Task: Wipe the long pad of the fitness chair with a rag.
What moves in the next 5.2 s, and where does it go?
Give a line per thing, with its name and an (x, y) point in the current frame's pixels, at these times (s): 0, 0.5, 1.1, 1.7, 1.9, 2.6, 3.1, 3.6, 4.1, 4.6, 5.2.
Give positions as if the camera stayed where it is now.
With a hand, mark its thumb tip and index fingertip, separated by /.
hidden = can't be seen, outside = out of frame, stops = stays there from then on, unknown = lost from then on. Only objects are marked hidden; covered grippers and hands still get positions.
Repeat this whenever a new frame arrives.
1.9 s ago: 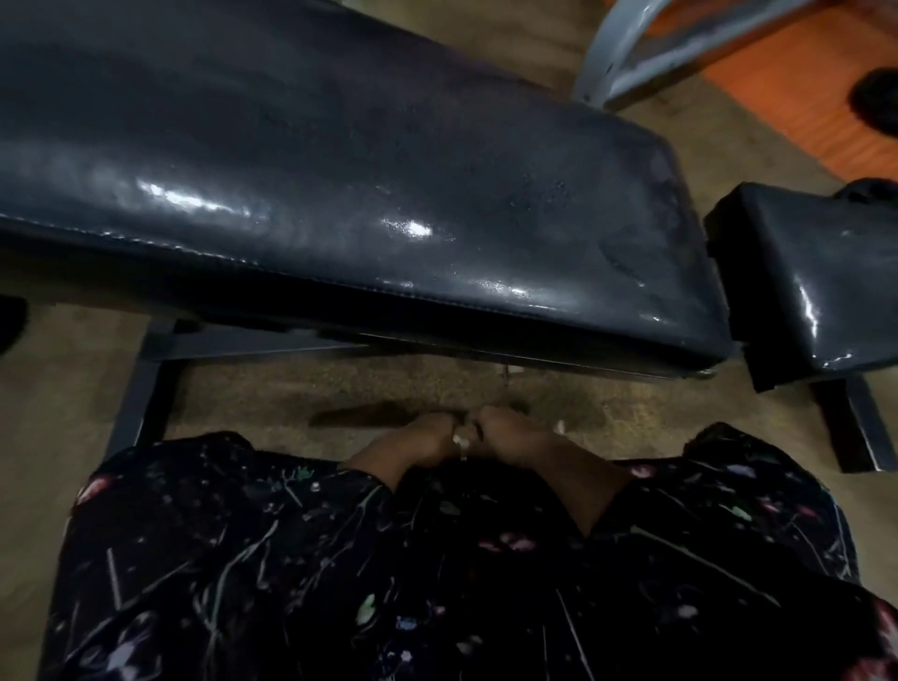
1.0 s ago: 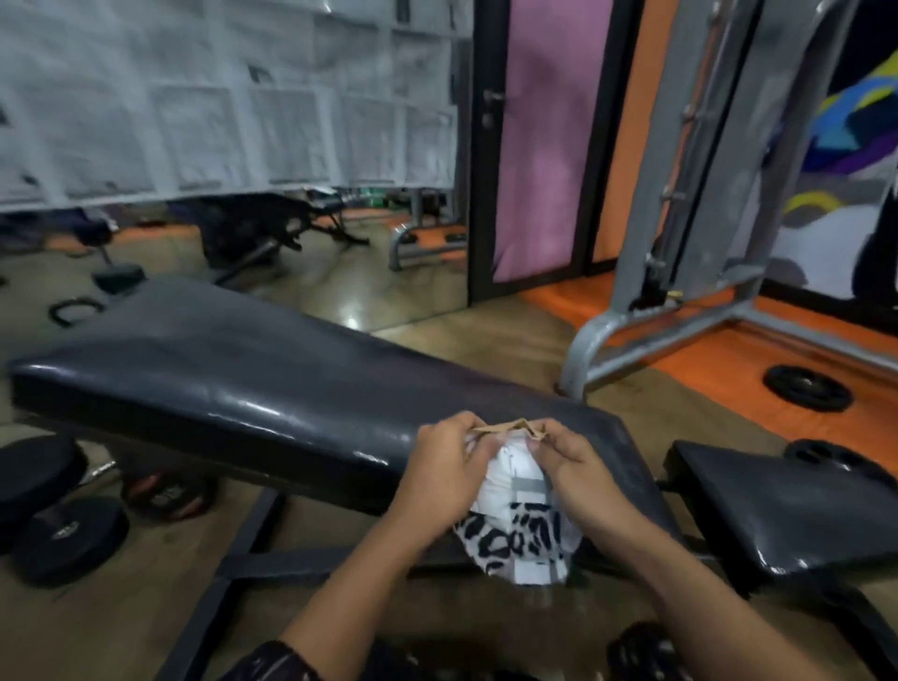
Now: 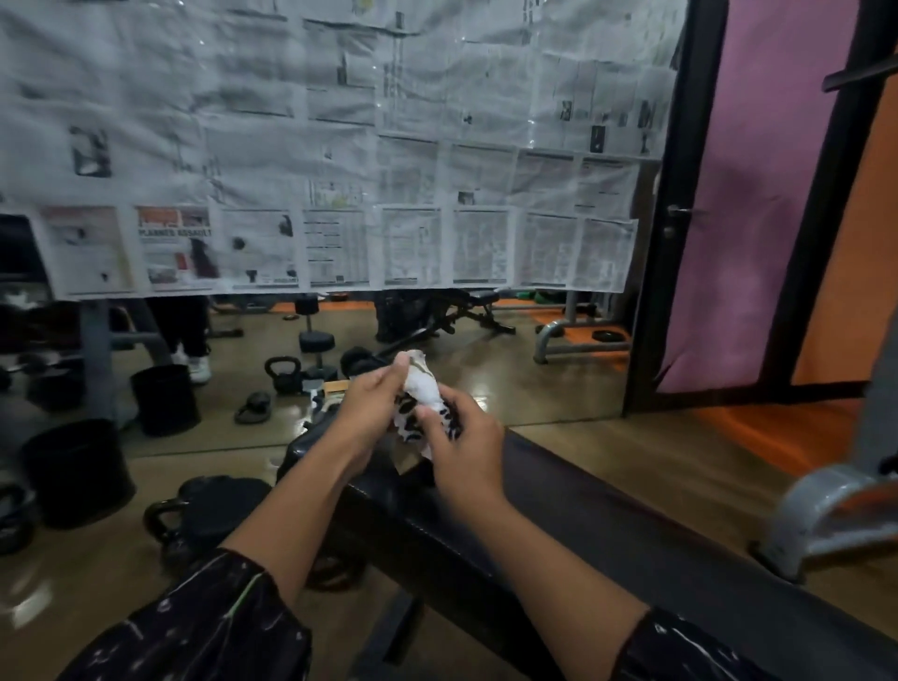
white rag with black animal print: (421, 407) (326, 443) (360, 416) (330, 449) (354, 432) (331, 459) (346, 461) (358, 459) (366, 444) (369, 421) (351, 416)
left hand: (408, 355)/(429, 376) (299, 438)/(306, 422) (318, 435)/(304, 416) (304, 464)/(282, 428) (307, 458)/(283, 424) (289, 455)/(271, 424) (296, 455)/(281, 426) (287, 458)/(273, 429) (293, 454)/(277, 427) (293, 451)/(275, 422) (295, 440)/(286, 418)
right hand: (420, 406)/(427, 384) (326, 436)/(316, 415) (340, 422)/(329, 405) (318, 471)/(298, 432) (337, 438)/(323, 415) (325, 475)/(296, 446) (332, 469)/(311, 441) (344, 464)/(329, 437) (351, 445)/(339, 420) (344, 425)/(337, 404) (323, 420)/(312, 402)

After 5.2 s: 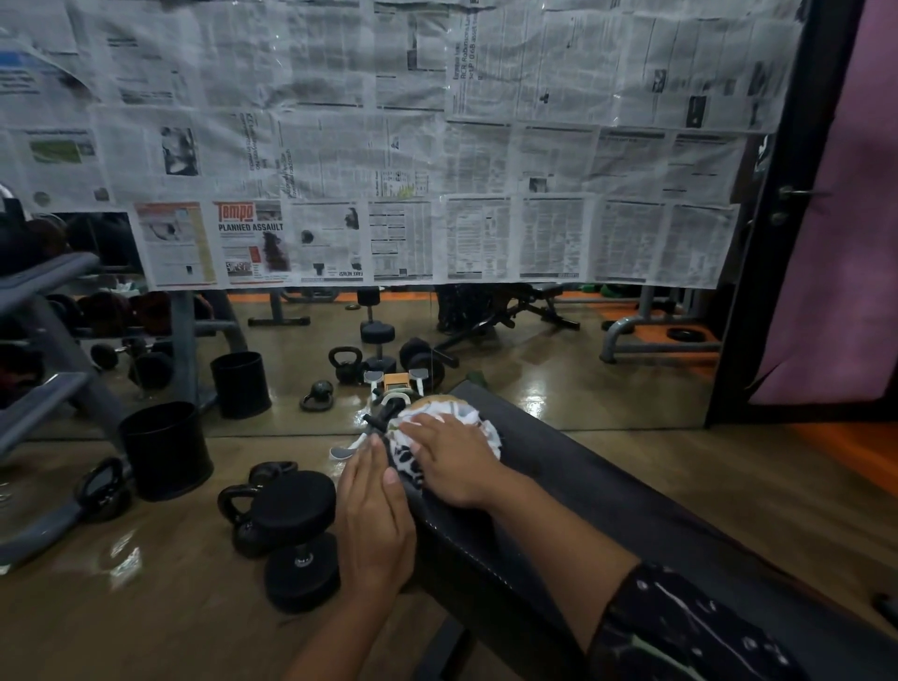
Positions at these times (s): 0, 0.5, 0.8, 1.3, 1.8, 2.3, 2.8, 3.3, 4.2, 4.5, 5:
white rag with black animal print: (442, 438) (452, 434) (468, 419) (475, 415) (470, 415) (470, 424) (474, 423) (508, 447) (548, 495) (513, 469) (507, 494)
left hand: (386, 469)/(375, 437) (431, 413)/(422, 377) (429, 415)/(432, 390) (438, 424)/(441, 425) (427, 435)/(430, 421) (440, 452)/(441, 418) (439, 449)/(450, 413) (434, 452)/(446, 432) (439, 484)/(444, 452) (443, 464)/(449, 434) (439, 474)/(445, 444)
right hand: (413, 441)/(401, 419) (422, 452)/(409, 420) (451, 428)/(439, 405) (450, 420)/(437, 401) (449, 421)/(436, 400) (453, 437)/(440, 408) (463, 432)/(448, 405) (502, 446)/(486, 418) (537, 495)/(521, 460) (496, 471)/(481, 436) (498, 491)/(481, 461)

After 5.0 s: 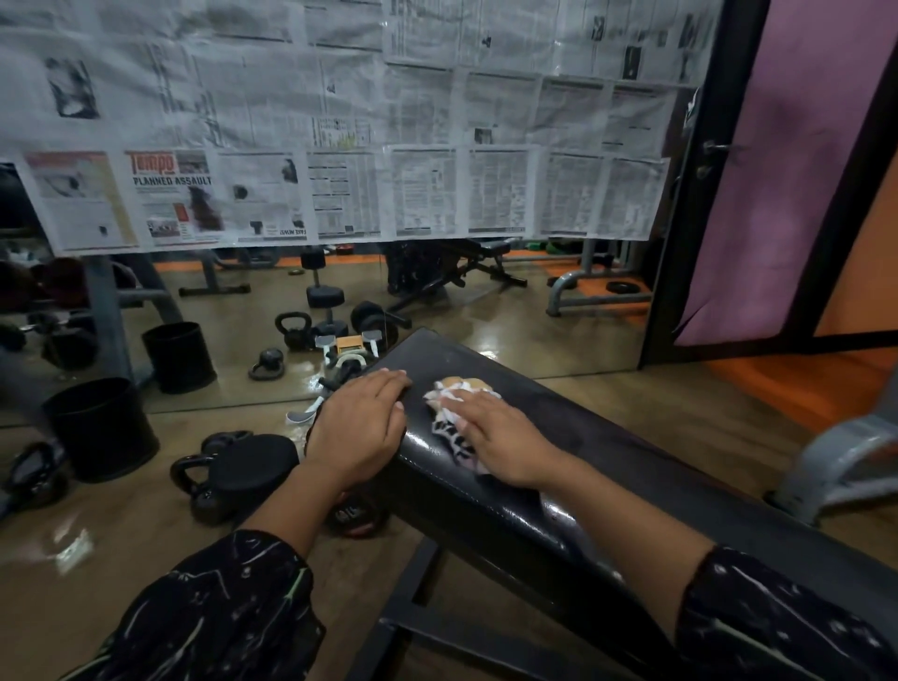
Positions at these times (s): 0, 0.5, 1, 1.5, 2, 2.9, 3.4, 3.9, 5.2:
white rag with black animal print: (464, 418) (473, 424) (476, 425) (476, 424) (475, 428) (509, 460) (507, 469) (521, 472) (515, 448)
left hand: (401, 404)/(405, 378) (399, 397)/(404, 375) (396, 397)/(403, 377) (399, 397)/(405, 376) (398, 399)/(404, 378) (436, 391)/(443, 372) (437, 396)/(444, 387) (435, 395)/(443, 383) (462, 394)/(473, 372)
right hand: (456, 415)/(439, 392) (459, 421)/(443, 391) (456, 420)/(440, 395) (452, 423)/(437, 390) (452, 424)/(437, 391) (490, 456)/(477, 418) (493, 465)/(480, 425) (506, 469)/(491, 428) (486, 449)/(484, 407)

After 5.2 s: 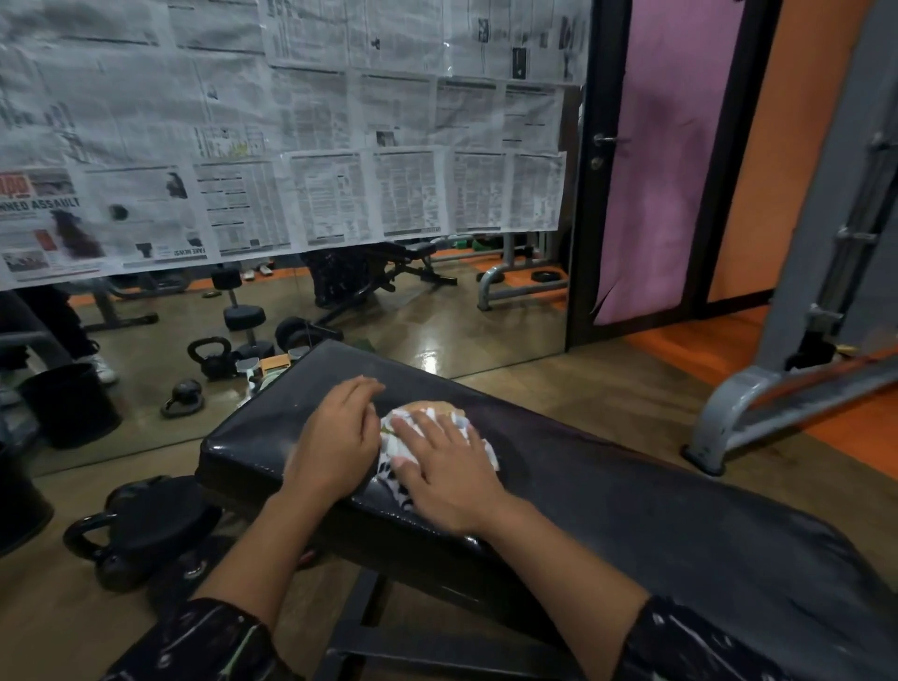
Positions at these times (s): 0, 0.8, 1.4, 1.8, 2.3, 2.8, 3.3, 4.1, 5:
white rag with black animal print: (429, 449) (496, 443) (485, 422) (495, 446) (502, 438) (492, 446) (500, 454) (506, 428) (555, 432)
left hand: (369, 403)/(381, 379) (387, 417)/(397, 402) (381, 412)/(390, 397) (391, 429)/(397, 418) (408, 437)/(411, 419) (403, 437)/(405, 419) (398, 443)/(400, 425) (400, 439)/(400, 422) (407, 433)/(407, 417)
right hand: (399, 456)/(395, 413) (475, 442)/(468, 407) (455, 416)/(452, 390) (479, 445)/(469, 412) (486, 439)/(477, 406) (478, 445)/(467, 410) (489, 455)/(475, 420) (476, 419)/(474, 393) (525, 421)/(523, 400)

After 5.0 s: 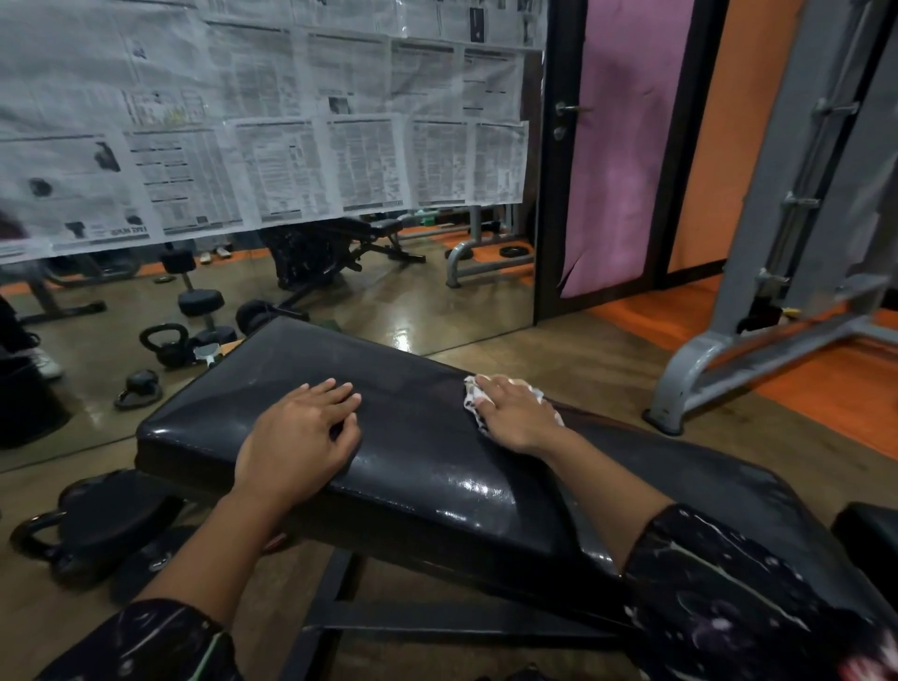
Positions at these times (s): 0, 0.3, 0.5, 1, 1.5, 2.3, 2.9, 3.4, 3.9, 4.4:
white rag with black animal print: (509, 407) (476, 452) (497, 413) (502, 435) (514, 447) (545, 523) (554, 505) (555, 504) (568, 488) (567, 491)
left hand: (353, 418)/(354, 401) (348, 418)/(349, 401) (347, 411)/(349, 392) (360, 415)/(359, 399) (419, 451)/(421, 430) (425, 468)/(425, 448) (428, 470)/(425, 451) (436, 466)/(431, 448) (433, 464)/(430, 446) (459, 470)/(461, 446)
right hand: (479, 399)/(477, 377) (463, 454)/(448, 417) (465, 407)/(461, 381) (468, 429)/(463, 401) (480, 436)/(476, 410) (519, 518)/(502, 471) (528, 490)/(516, 454) (534, 498)/(517, 456) (549, 478)/(533, 444) (553, 484)/(535, 448)

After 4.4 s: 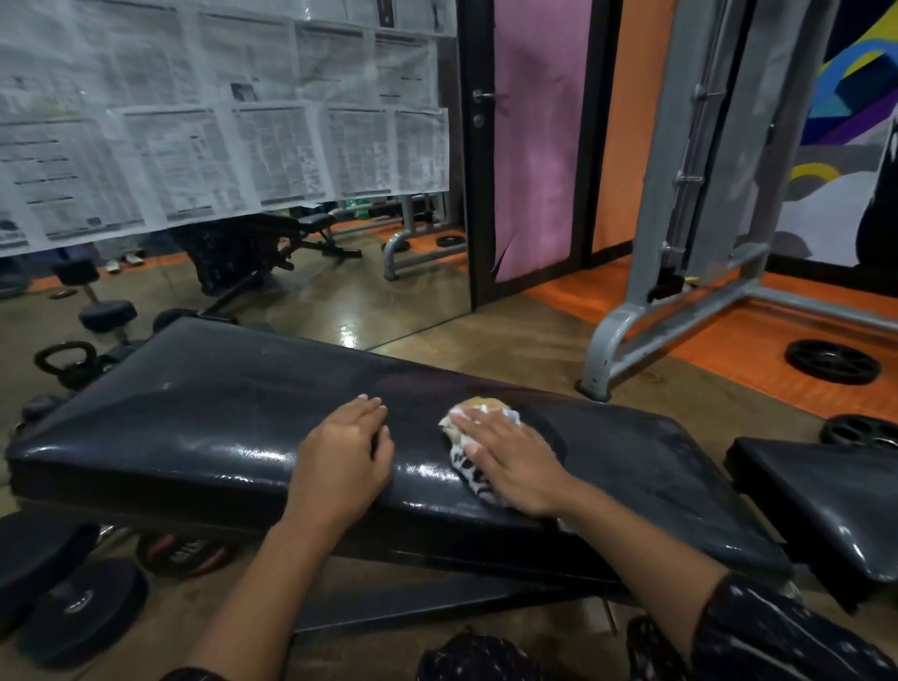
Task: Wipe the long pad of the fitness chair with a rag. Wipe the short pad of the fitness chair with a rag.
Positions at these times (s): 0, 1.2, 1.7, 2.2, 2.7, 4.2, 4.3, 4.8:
white rag with black animal print: (484, 445) (500, 396) (505, 411) (497, 426) (492, 422) (572, 463) (592, 469) (589, 462)
left hand: (379, 438)/(380, 414) (417, 436)/(421, 423) (429, 452)/(426, 435) (444, 432)/(440, 400) (560, 428)/(528, 393) (617, 452)/(589, 424) (642, 466)/(607, 435) (643, 463)/(599, 426)
right hand: (470, 440)/(455, 410) (473, 385)/(468, 368) (478, 402)/(471, 380) (468, 418)/(456, 392) (782, 474)/(760, 461) (829, 563)/(780, 512) (833, 570)/(781, 514) (842, 578)/(790, 518)

